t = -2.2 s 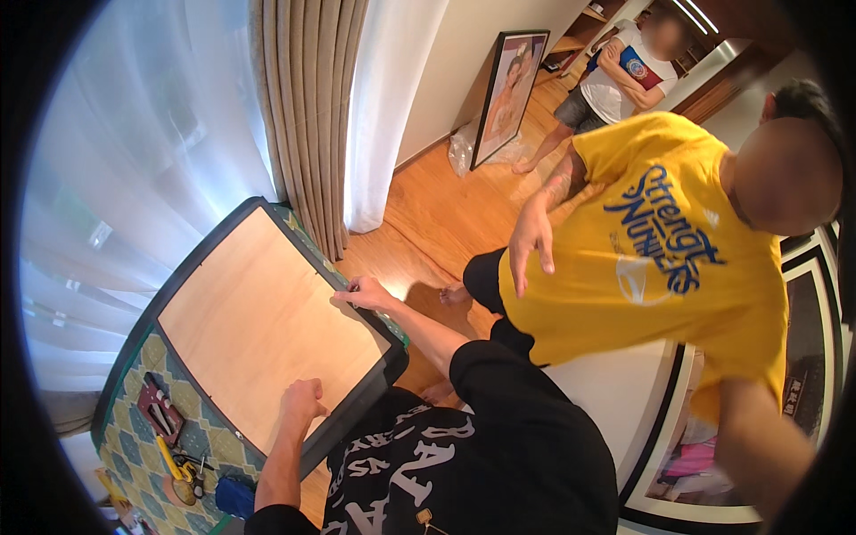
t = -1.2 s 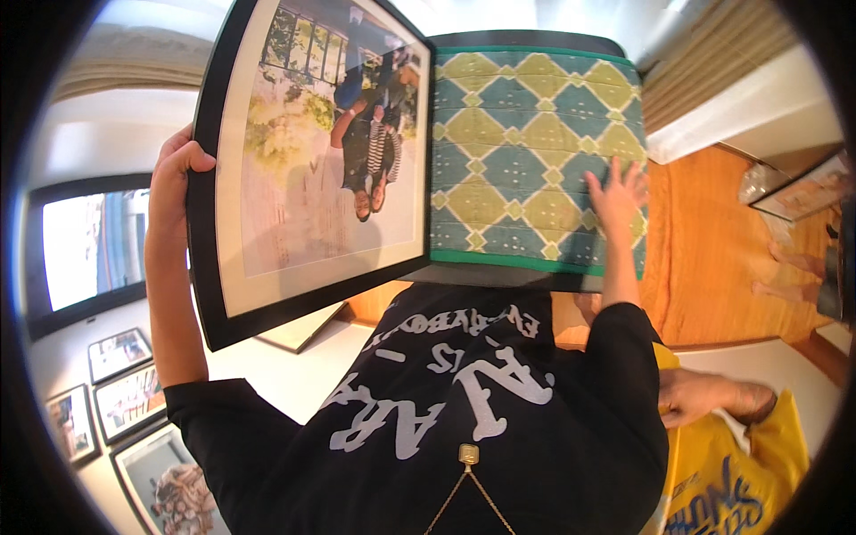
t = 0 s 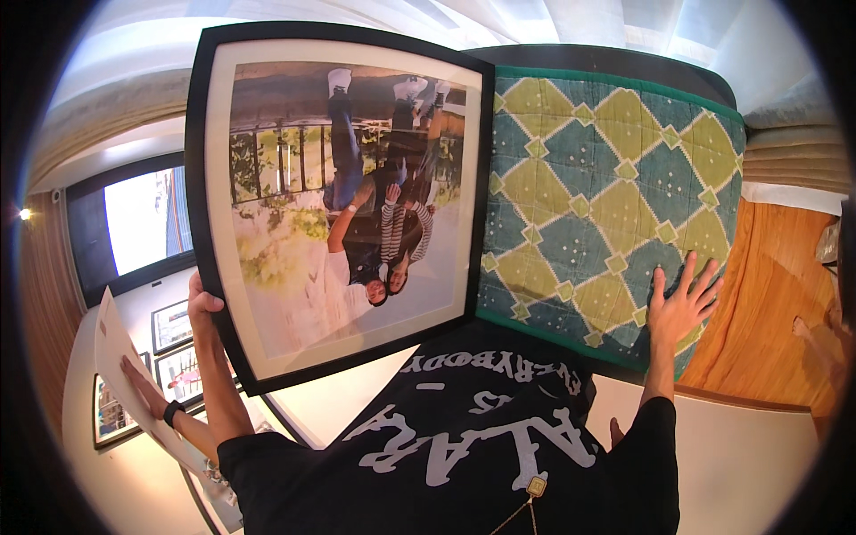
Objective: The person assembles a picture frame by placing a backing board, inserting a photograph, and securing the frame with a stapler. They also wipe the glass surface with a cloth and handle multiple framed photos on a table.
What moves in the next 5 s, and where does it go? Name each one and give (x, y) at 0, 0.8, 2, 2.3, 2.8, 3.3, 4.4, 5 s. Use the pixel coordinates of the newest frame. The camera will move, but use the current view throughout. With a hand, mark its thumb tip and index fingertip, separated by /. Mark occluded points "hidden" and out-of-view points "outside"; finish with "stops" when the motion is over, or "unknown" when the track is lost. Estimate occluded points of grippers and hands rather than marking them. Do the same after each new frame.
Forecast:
black picture frame with wooden backing: (348, 201) (348, 202) (344, 239) (349, 259) (342, 251) (344, 236) (322, 205) (321, 205)
left hand: (215, 305)/(224, 267) (214, 339)/(219, 298) (219, 323)/(218, 271) (211, 306)/(206, 260) (195, 300)/(198, 264) (187, 299)/(193, 272) (189, 309)/(190, 271) (184, 339)/(179, 295)
right hand: (661, 271)/(694, 252) (646, 262)/(679, 240) (464, 126)/(479, 113) (462, 231)/(472, 189) (374, 413)/(367, 362) (432, 342)/(445, 300) (438, 328)/(445, 289) (448, 106)/(475, 77)

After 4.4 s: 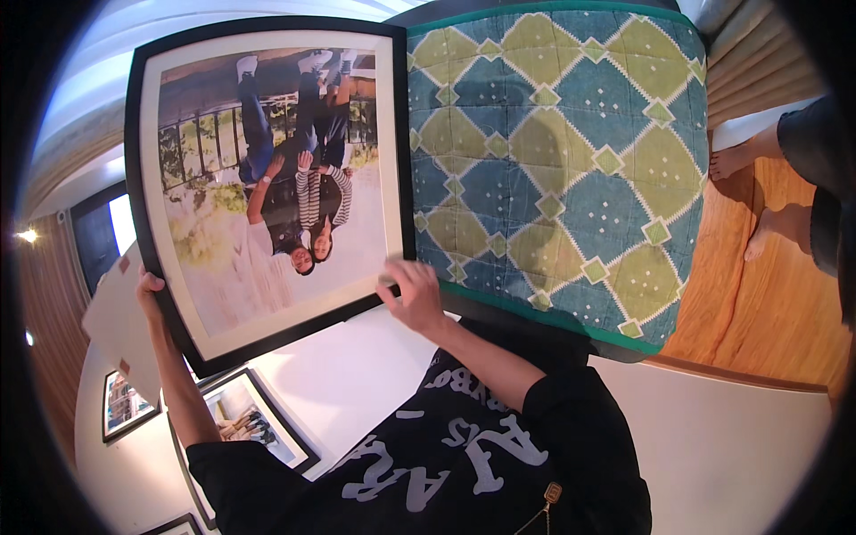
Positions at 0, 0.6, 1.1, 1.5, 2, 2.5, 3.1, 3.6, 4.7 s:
black picture frame with wooden backing: (270, 181) (271, 165) (265, 157) (259, 201) (268, 245) (253, 254) (317, 247) (556, 133) (575, 147)
left hand: (158, 281)/(161, 249) (154, 307)/(152, 272) (161, 307)/(162, 271) (163, 290)/(161, 260) (149, 281)/(153, 251) (146, 287)/(149, 254) (188, 327)/(159, 199) (639, 263)/(579, 139) (425, 152)/(412, 156)
right hand: (384, 291)/(388, 249) (367, 69)/(395, 38) (365, 37)/(377, 63) (356, 139)/(373, 157) (338, 335)/(340, 341) (339, 299)/(343, 315) (344, 424)/(314, 358) (649, 285)/(661, 249) (642, 139)/(664, 121)

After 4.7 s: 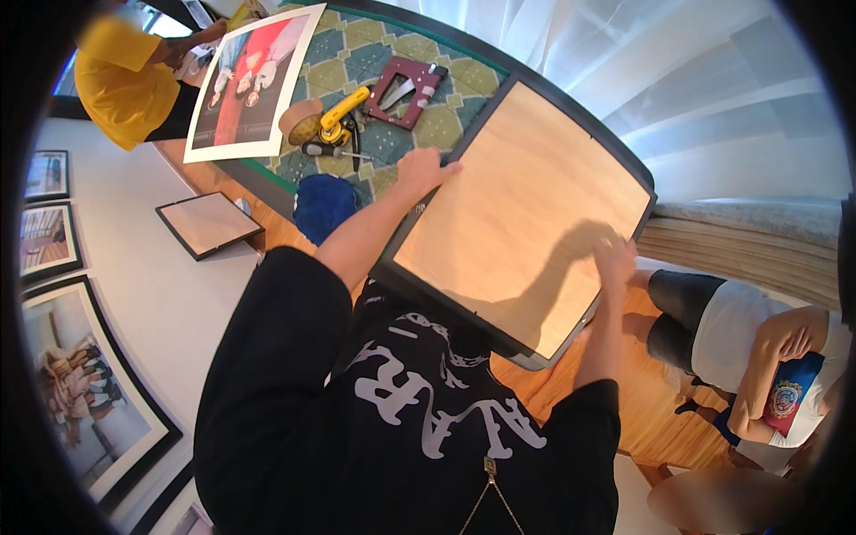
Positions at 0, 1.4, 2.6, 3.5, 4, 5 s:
dark red staple gun: (405, 92) (535, 137) (433, 236) (455, 287) (497, 284) (563, 271)
left hand: (456, 165)/(431, 156) (494, 137)/(483, 122) (421, 244)/(417, 218) (462, 293)/(435, 296) (474, 299)/(447, 300) (550, 314)/(522, 293)
right hand: (593, 244)/(606, 241) (546, 166)/(549, 159) (463, 267)/(462, 254) (494, 260)/(482, 259) (536, 270)/(522, 264) (553, 293)/(546, 276)

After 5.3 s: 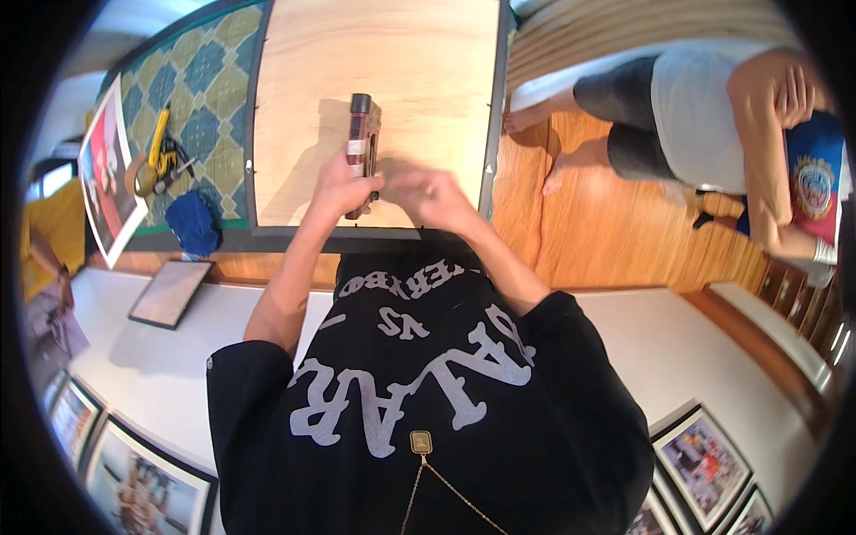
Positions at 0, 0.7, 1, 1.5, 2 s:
dark red staple gun: (362, 150) (454, 173) (452, 172) (466, 42) (488, 49)
left hand: (384, 174)/(365, 156) (406, 178)/(425, 166) (403, 178)/(416, 167) (419, 51)/(432, 40) (436, 50)/(441, 43)
right hand: (418, 193)/(408, 163) (472, 179)/(480, 168) (465, 180)/(477, 169) (482, 63)/(491, 62) (484, 67)/(490, 60)

